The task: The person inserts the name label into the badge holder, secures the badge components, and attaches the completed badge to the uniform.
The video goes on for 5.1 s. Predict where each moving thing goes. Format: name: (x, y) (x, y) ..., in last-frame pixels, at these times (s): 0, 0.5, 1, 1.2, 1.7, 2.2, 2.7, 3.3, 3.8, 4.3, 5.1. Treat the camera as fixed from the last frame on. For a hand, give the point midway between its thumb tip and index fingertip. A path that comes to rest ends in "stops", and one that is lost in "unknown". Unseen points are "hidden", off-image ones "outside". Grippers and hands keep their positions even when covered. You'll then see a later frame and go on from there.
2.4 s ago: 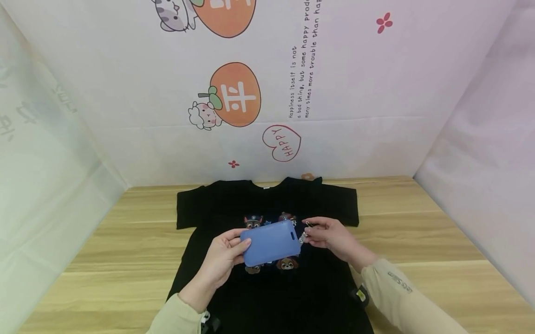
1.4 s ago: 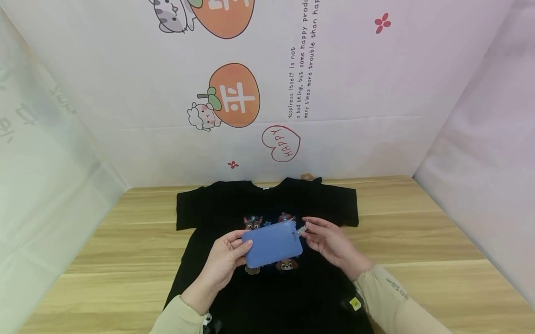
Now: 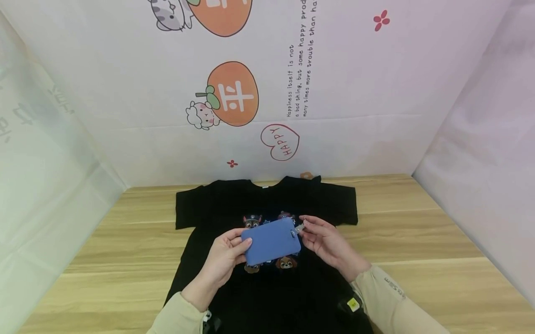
blue badge holder: (271, 241) (270, 241) (274, 249) (284, 255) (279, 262) (280, 263) (282, 273) (282, 279) (271, 282) (274, 290) (285, 283)
metal badge clip with clear strap: (298, 229) (297, 229) (292, 231) (289, 234) (284, 238) (285, 238) (287, 240) stops
left hand: (257, 236) (257, 236) (267, 245) (270, 248) (281, 246) (287, 248) (291, 248) (296, 253) (293, 256) (291, 257) (297, 253)
right hand: (308, 220) (306, 219) (302, 218) (299, 220) (292, 223) (292, 224) (291, 225) (293, 228) (292, 229) (291, 231) (294, 228)

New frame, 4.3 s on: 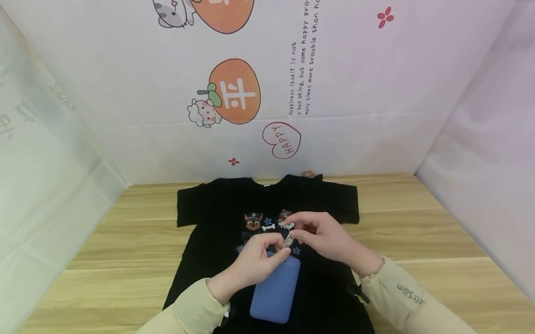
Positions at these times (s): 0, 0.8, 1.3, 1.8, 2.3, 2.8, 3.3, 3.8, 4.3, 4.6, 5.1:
blue badge holder: (276, 289) (287, 281) (289, 278) (285, 289) (277, 284) (287, 281) (288, 277) (293, 265) (292, 276) (293, 281) (297, 288)
left hand: (293, 256) (298, 252) (298, 248) (297, 253) (307, 256) (306, 255) (301, 247) (295, 226) (296, 228) (295, 229) (296, 233)
right hand: (293, 229) (296, 226) (302, 225) (302, 235) (304, 244) (305, 241) (309, 234) stops

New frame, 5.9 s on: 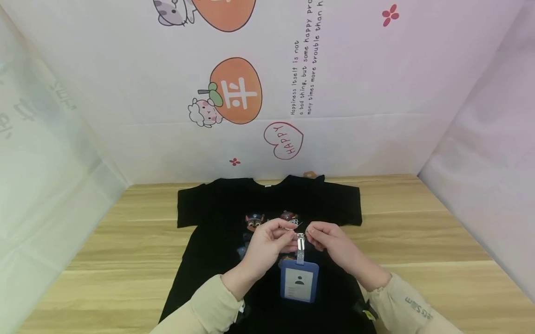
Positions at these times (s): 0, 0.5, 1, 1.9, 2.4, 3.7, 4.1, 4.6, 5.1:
blue badge holder: (298, 281) (300, 276) (300, 280) (300, 286) (300, 282) (304, 276) (303, 274) (303, 271) (302, 269)
metal badge clip with clear strap: (301, 243) (301, 233) (301, 237) (303, 240) (303, 237) (313, 239) (312, 237) (311, 234) (310, 232)
left hand: (302, 231) (300, 225) (300, 228) (304, 230) (306, 227) (318, 230) (317, 227) (316, 224) (314, 222)
right hand: (314, 236) (317, 223) (330, 213) (323, 219) (324, 225) (327, 222) (326, 221) (324, 222) (321, 223)

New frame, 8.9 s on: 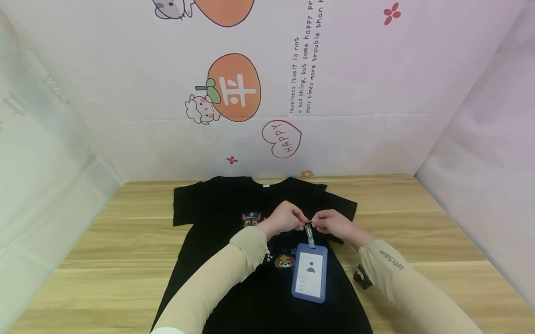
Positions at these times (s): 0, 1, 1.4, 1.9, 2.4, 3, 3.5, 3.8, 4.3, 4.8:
left hand: (309, 224) (307, 225) (307, 226) (309, 224) (306, 222) (279, 220) (246, 217) (241, 227) unknown
right hand: (319, 224) (318, 224) (318, 224) (319, 224) (320, 228) (334, 223) (328, 225) (328, 225) (333, 222) (340, 220)

